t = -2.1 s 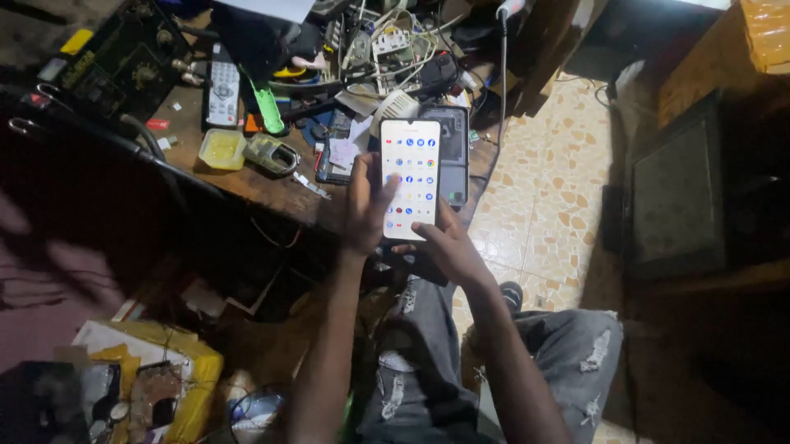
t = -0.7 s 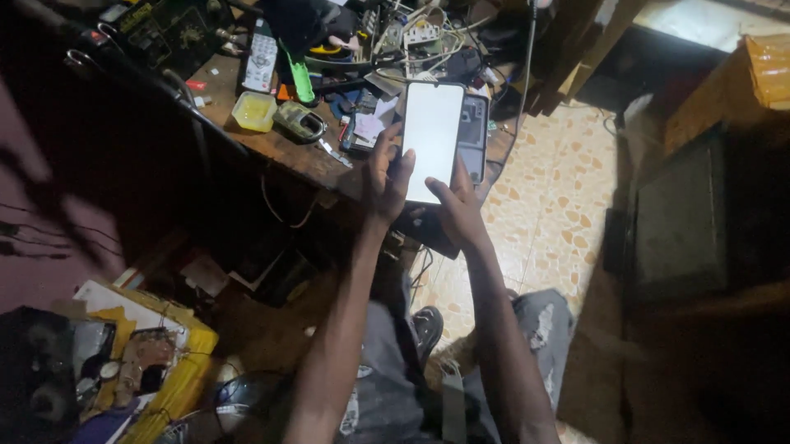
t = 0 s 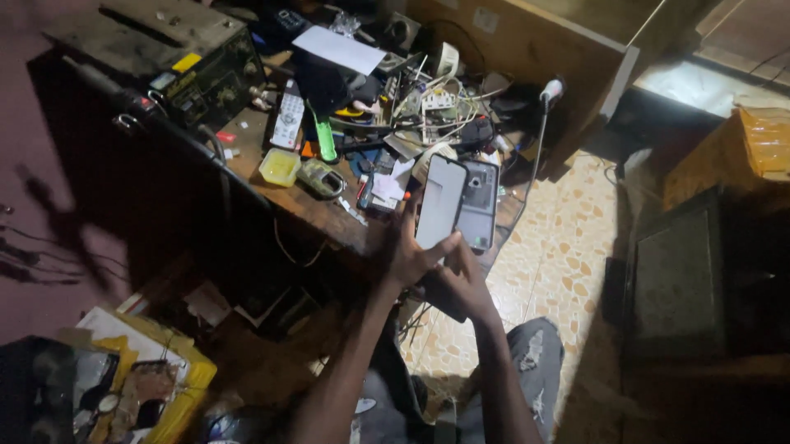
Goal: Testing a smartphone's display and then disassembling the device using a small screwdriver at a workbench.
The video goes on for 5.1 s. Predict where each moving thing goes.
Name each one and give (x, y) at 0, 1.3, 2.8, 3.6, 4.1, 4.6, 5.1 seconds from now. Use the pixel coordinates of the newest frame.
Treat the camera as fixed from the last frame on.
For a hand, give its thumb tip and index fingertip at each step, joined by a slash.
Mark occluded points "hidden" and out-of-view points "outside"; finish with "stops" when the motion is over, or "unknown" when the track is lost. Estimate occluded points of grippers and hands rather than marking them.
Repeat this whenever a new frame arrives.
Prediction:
black smartphone without back cover: (439, 203) (436, 200) (433, 203) (436, 207) (423, 206) (414, 196) (412, 201)
left hand: (456, 242)/(424, 192) (471, 226)/(431, 186) (446, 221)/(436, 199) (413, 198)/(457, 197) (407, 200)/(443, 197) (394, 189)/(431, 182) (386, 192)/(436, 182)
right hand: (431, 266)/(446, 220) (446, 246)/(448, 214) (448, 255)/(445, 222) (448, 261)/(465, 246) (466, 260)/(469, 249) (493, 222)/(499, 211) (491, 225)/(493, 212)

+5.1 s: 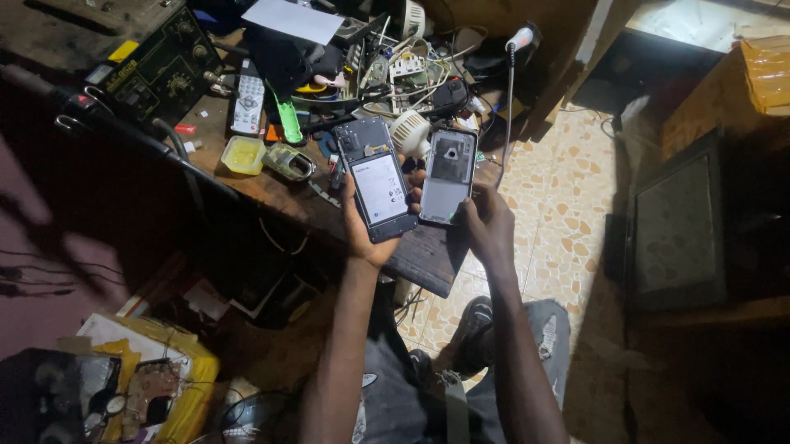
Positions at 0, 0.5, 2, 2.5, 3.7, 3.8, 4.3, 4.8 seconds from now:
left hand: (345, 173)/(400, 157) (350, 173)/(402, 158) (392, 200)/(399, 176) (413, 193)/(362, 169) (414, 202)/(356, 161) (412, 200)/(354, 158) (410, 199)/(360, 160) (417, 199)/(365, 160)
right hand: (462, 198)/(464, 183) (461, 200)/(468, 185) (414, 246)/(418, 232) (417, 245)/(417, 237) (431, 233)/(425, 229) (430, 233)/(427, 224) (426, 235)/(417, 222) (427, 239)/(425, 217)

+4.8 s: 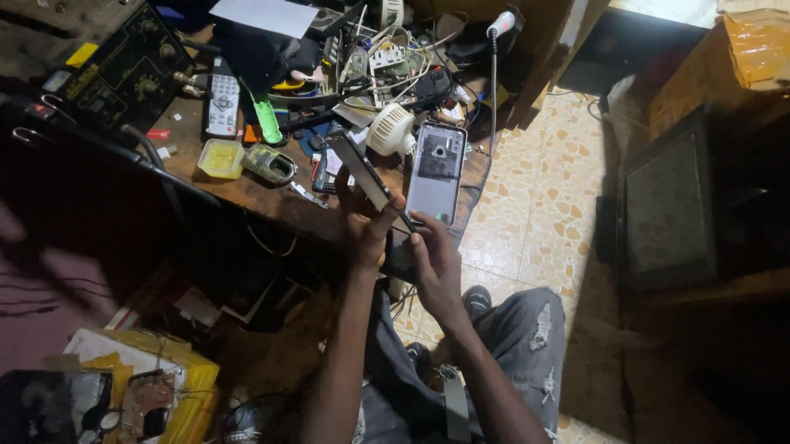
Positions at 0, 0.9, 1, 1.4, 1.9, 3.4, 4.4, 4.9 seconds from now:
black smartphone without back cover: (369, 180) (337, 194) (332, 204) (361, 177) stops
left hand: (404, 197)/(348, 159) (313, 205)/(362, 159) (296, 232)/(362, 152) (341, 172)/(389, 150) (335, 179)/(370, 155) (329, 180)/(372, 150) stops
right hand: (416, 237)/(413, 215) (419, 253)/(419, 240) (412, 256)/(413, 244) (417, 251)/(416, 241) (417, 256)/(415, 248) (414, 258)/(411, 249) (408, 264)/(403, 252) (409, 265)/(404, 253)

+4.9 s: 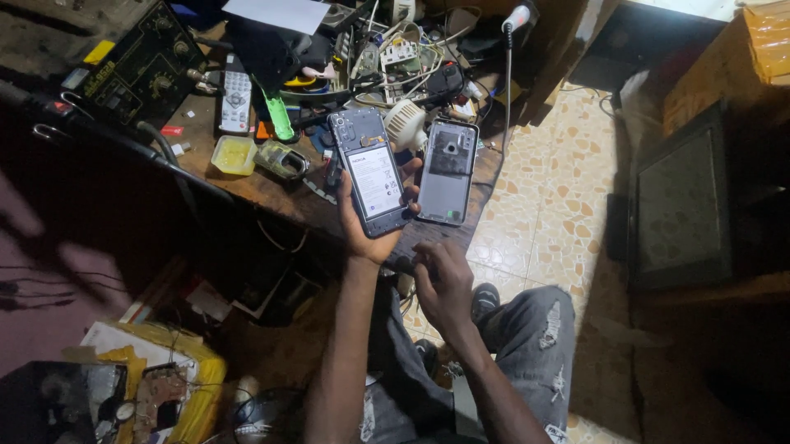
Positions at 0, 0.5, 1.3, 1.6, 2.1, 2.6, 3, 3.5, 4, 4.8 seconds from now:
black smartphone without back cover: (368, 173) (366, 172) (332, 168) (327, 174) (327, 174) (333, 172) (337, 168) (374, 186) (345, 207) (363, 242)
white LED light bulb: (405, 125) (405, 125) (405, 125) (393, 117) (365, 97) (383, 110) (390, 125) stops
left hand: (347, 172)/(382, 145) (341, 173)/(378, 145) (308, 174)/(341, 145) (300, 178)/(333, 150) (302, 180)/(331, 145) (314, 177)/(327, 150) (320, 174)/(341, 145) (385, 227)/(346, 162) (350, 246)/(322, 183) (350, 241)/(365, 220)
right hand: (421, 262)/(415, 250) (420, 259)/(415, 250) (409, 174)/(426, 137) (402, 136)/(413, 100) (376, 105)/(380, 86) (401, 143)/(405, 116) (420, 167)/(418, 149) (403, 187)/(397, 179) (392, 198)/(388, 189) (400, 220)/(403, 224)

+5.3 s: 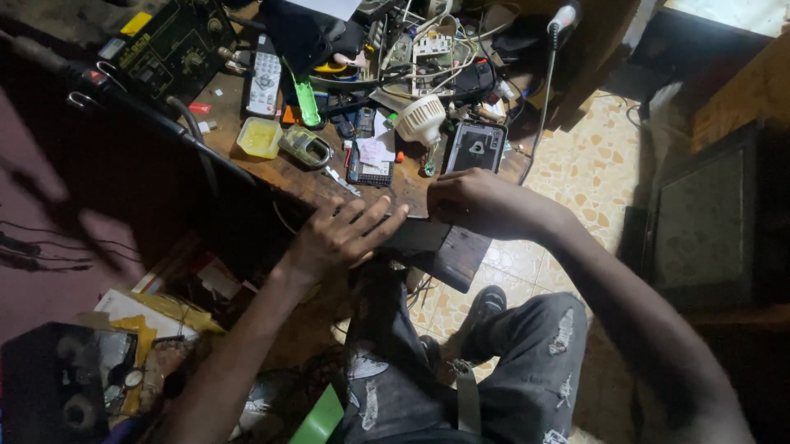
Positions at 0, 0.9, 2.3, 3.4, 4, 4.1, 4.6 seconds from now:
black smartphone without back cover: (395, 234) (398, 229) (395, 191) (408, 181) (413, 184) (418, 179) (427, 185)
left hand: (375, 227)/(400, 209) (376, 226)/(407, 202) (406, 213)/(388, 165) (381, 172)/(438, 163) (414, 180)/(420, 162) (452, 190)/(420, 159) (391, 175)/(401, 165)
right hand: (432, 217)/(433, 219) (455, 215)/(447, 211) (440, 211)/(447, 162) (432, 236)/(437, 231) (435, 234)/(436, 200) (431, 232)/(428, 196) (436, 230)/(429, 180)

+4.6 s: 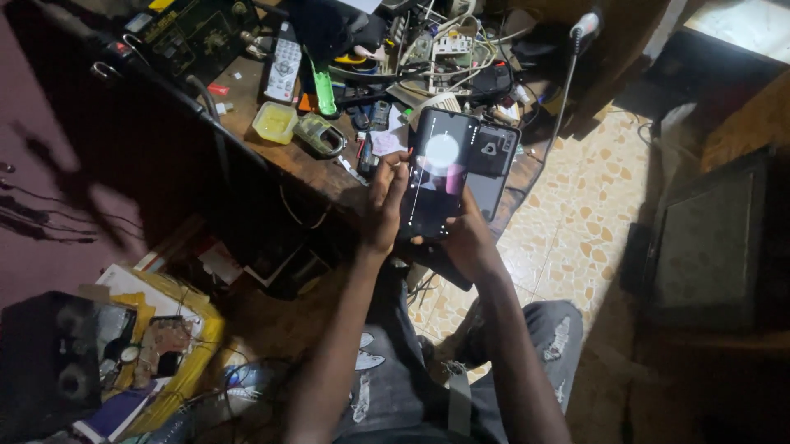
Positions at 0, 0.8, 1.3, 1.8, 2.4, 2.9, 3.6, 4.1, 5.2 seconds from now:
left hand: (402, 164)/(412, 155) (408, 188)/(396, 159) (393, 187)/(393, 171) (400, 191)/(398, 158) (383, 191)/(399, 161) (412, 200)/(386, 181) (391, 186)/(396, 162) (386, 184)/(389, 155) (394, 187)/(393, 159)
right hand: (443, 222)/(439, 173) (439, 219)/(438, 173) (424, 222)/(435, 171) (415, 245)/(433, 172) (415, 247)/(427, 179) (423, 220)/(433, 173) (419, 244)/(427, 178) (421, 245)/(432, 170) (423, 236)/(435, 179)

